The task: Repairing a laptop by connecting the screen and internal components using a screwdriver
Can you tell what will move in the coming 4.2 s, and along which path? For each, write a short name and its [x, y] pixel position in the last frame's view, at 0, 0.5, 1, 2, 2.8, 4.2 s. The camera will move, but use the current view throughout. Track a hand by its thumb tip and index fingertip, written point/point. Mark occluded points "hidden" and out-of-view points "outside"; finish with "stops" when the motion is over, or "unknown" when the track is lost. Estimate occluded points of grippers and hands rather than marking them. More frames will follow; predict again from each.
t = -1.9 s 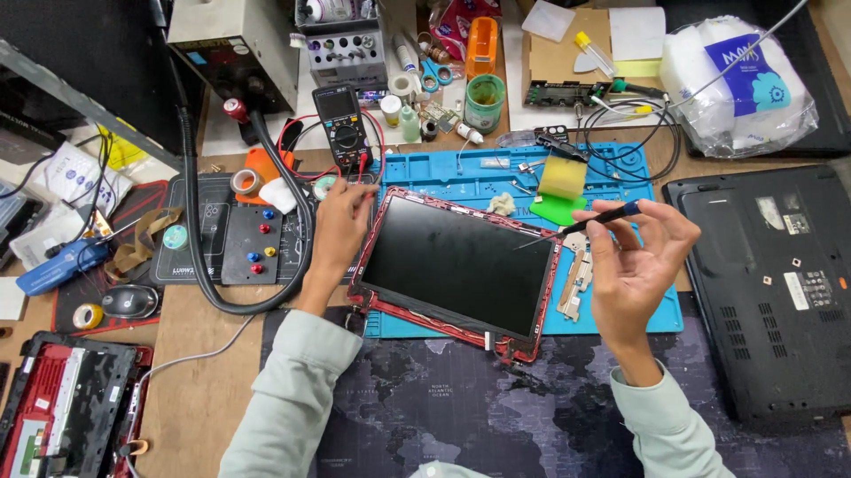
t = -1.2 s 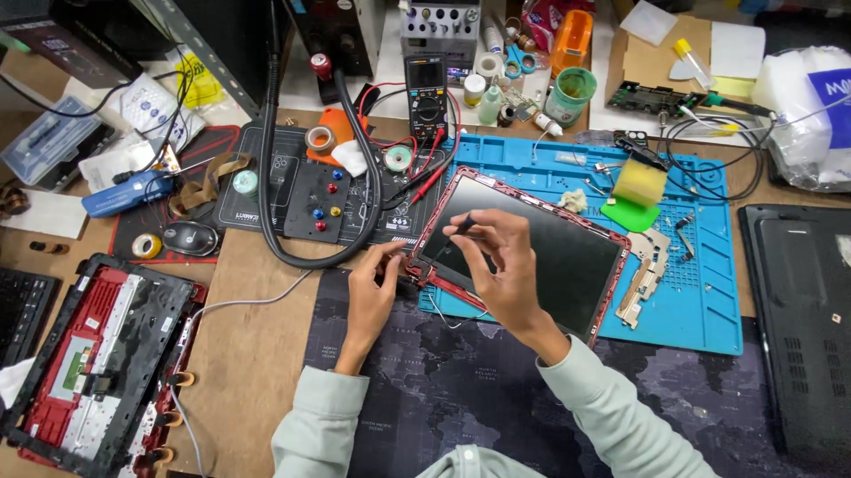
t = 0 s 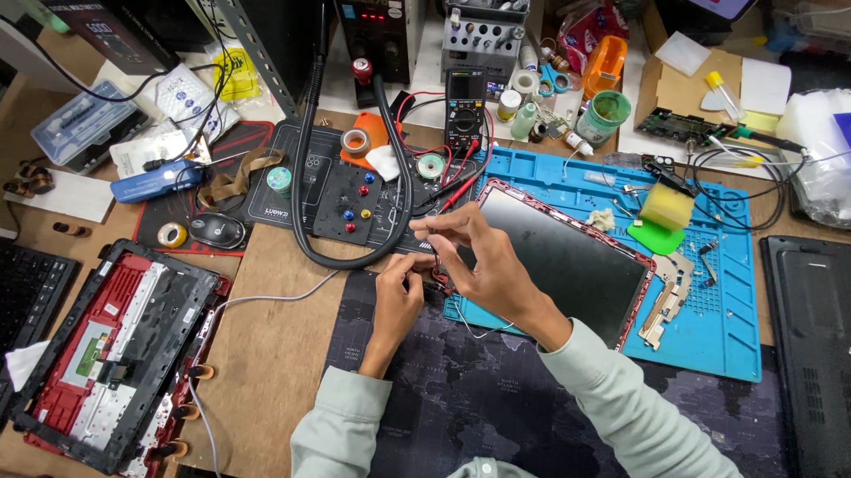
black precision screwdriver with blue cap: [436, 244] [443, 247] [440, 242] [444, 253] [498, 236] [699, 190]
left hand: [412, 274]/[434, 261] [414, 274]/[436, 261] [413, 273]/[438, 263] [414, 271]/[438, 264] [441, 266]/[450, 257] [499, 151]/[501, 154]
right hand: [429, 245]/[430, 225] [429, 247]/[441, 236] [438, 245]/[442, 228] [440, 252]/[446, 230] [512, 235]/[535, 210] [715, 195]/[778, 187]

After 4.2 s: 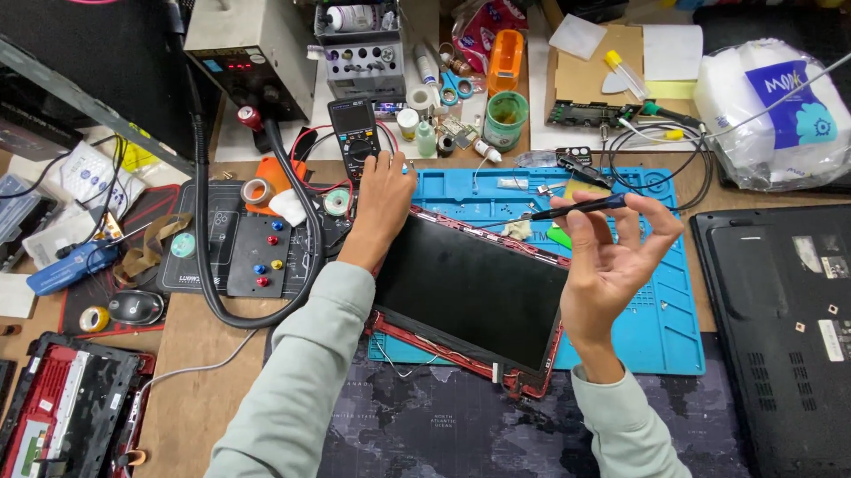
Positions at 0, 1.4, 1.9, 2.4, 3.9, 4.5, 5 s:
black precision screwdriver with blue cap: [558, 211] [556, 210] [554, 216] [542, 299] [579, 435] [575, 422] [577, 429]
left hand: [405, 176]/[408, 178] [397, 180]/[399, 180] [385, 193]/[394, 191] [452, 272]/[467, 263] [563, 429]/[580, 416] [575, 425]/[577, 414] [579, 452]/[560, 412]
right hand: [576, 213]/[630, 199] [578, 209]/[632, 198] [570, 217]/[625, 205] [564, 299]/[611, 281] [581, 453]/[604, 459] [572, 447]/[592, 433] [577, 446]/[599, 444]

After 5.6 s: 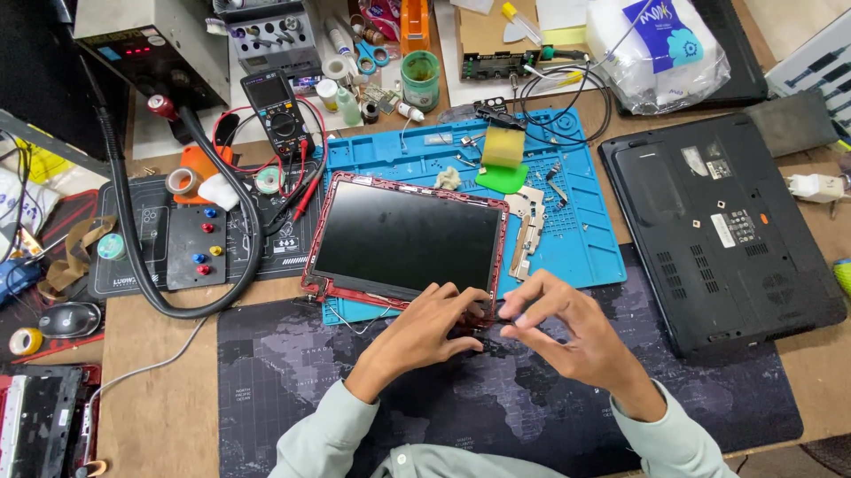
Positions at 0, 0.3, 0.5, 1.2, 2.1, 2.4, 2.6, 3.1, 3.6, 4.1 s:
black precision screwdriver with blue cap: [505, 319] [499, 316] [507, 304] [489, 225] [472, 178] [473, 177] [470, 181] [467, 186] stops
left hand: [481, 352]/[487, 302] [484, 343]/[486, 308] [484, 335]/[485, 306] [370, 226]/[366, 251] [343, 159]/[336, 149] [335, 155]/[337, 154] [331, 156]/[336, 158] [333, 167]/[340, 157] stops
right hand: [511, 331]/[518, 323] [508, 327]/[510, 316] [519, 312]/[522, 299] [521, 218]/[558, 203] [503, 174]/[533, 154] [501, 175]/[532, 156] [498, 180]/[529, 160] [494, 187]/[524, 167] stops

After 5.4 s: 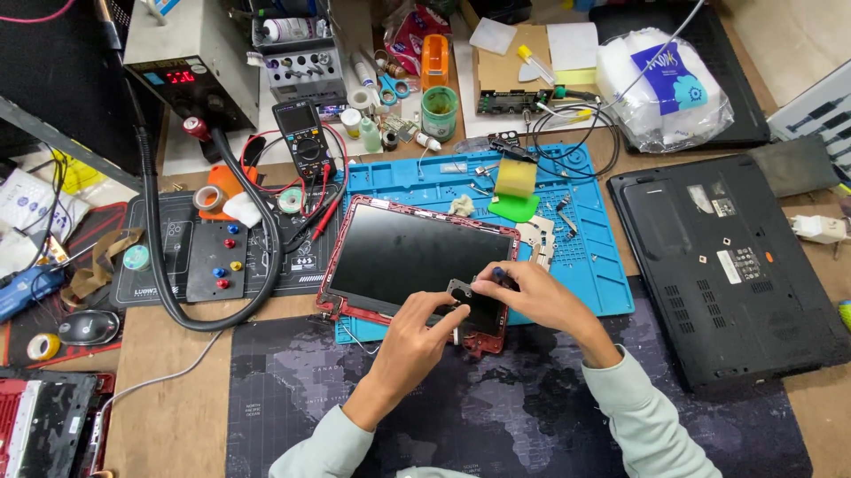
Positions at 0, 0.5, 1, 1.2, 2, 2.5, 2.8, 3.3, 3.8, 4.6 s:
black precision screwdriver with blue cap: [500, 278] [474, 268] [457, 281] [465, 289] [502, 297] [533, 266] [571, 214] [556, 182] [552, 201] [546, 231]
small metal laptop hinge: [460, 291] [438, 286] [424, 294] [420, 290] [465, 280] [502, 254] [557, 208] hidden hidden hidden
left hand: [445, 314]/[465, 309] [440, 311]/[446, 306] [434, 312]/[432, 299] [433, 306]/[429, 274] [457, 297]/[468, 267] [491, 258]/[497, 253] [525, 239]/[520, 209] [520, 249]/[521, 235] [503, 259]/[506, 245] [461, 251]/[462, 240]
right hand: [472, 286]/[474, 293] [451, 281]/[450, 288] [432, 285]/[433, 293] [429, 300]/[429, 283] [473, 305]/[469, 276] [506, 261]/[503, 256] [553, 214]/[556, 213] [554, 183]/[560, 184] [550, 202]/[546, 184] [534, 248]/[555, 224]

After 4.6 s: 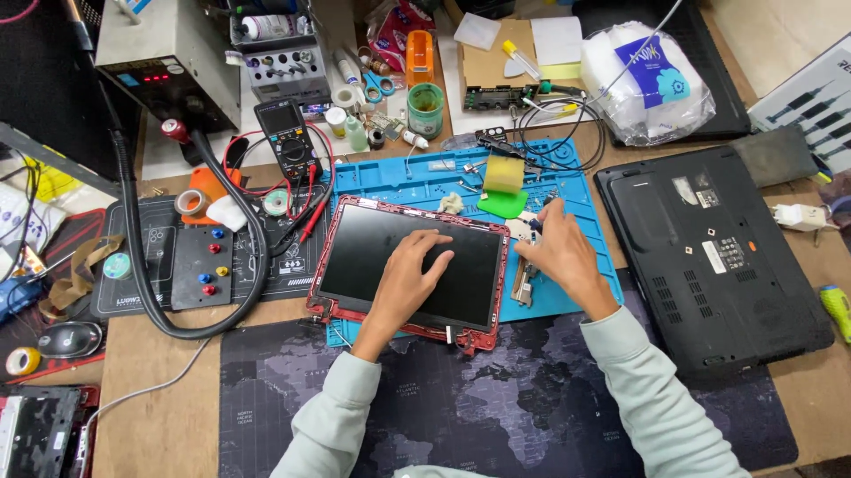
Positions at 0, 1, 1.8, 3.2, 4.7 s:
black precision screwdriver with blue cap: [535, 228] [593, 212] [503, 314] [534, 393] [357, 257]
laptop screen in red frame: [410, 270] [410, 270] [412, 272] [412, 304] [399, 271]
metal heatsink plate with copper pipe: [527, 256] [551, 246] stops
left hand: [450, 251]/[451, 239] [371, 252]/[378, 242] [326, 252]/[326, 238] [328, 245]/[333, 256] [292, 287]/[302, 267]
right hand: [523, 245]/[543, 220] [557, 226]/[572, 210] [479, 319]/[489, 309] [485, 359]/[494, 363] [342, 268]/[322, 246]

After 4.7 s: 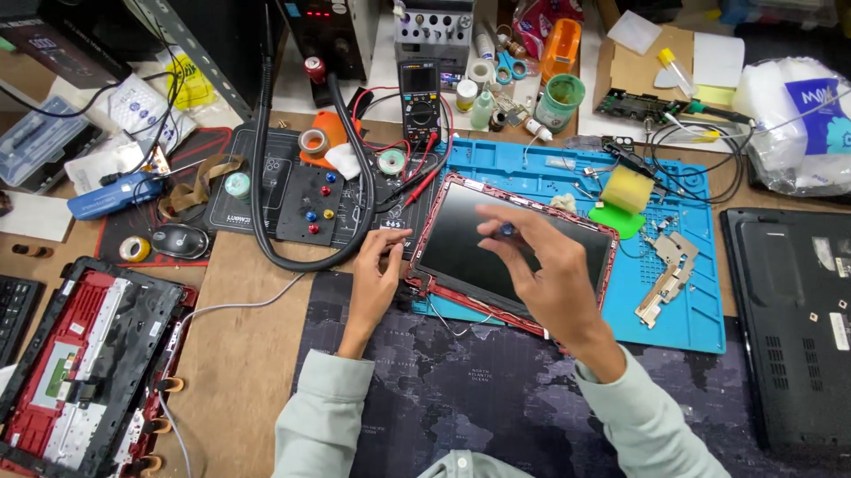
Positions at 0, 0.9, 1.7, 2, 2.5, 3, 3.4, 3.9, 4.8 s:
black precision screwdriver with blue cap: [505, 232] [416, 233] [416, 234] [416, 235] [405, 242] [408, 235] [403, 242] [401, 233] [500, 220]
left hand: [398, 246]/[412, 229] [395, 254]/[414, 256] [395, 254]/[413, 258] [395, 255]/[415, 258] [396, 255]/[414, 259] [396, 255]/[413, 257] [394, 254]/[412, 254] [396, 253]/[412, 256] [393, 243]/[401, 234]
right hand: [483, 239]/[477, 213] [424, 227]/[431, 207] [424, 230]/[433, 207] [423, 230]/[433, 207] [403, 231]/[411, 220] [398, 231]/[405, 219] [398, 235]/[411, 223] [399, 234]/[404, 218] [524, 211]/[565, 200]

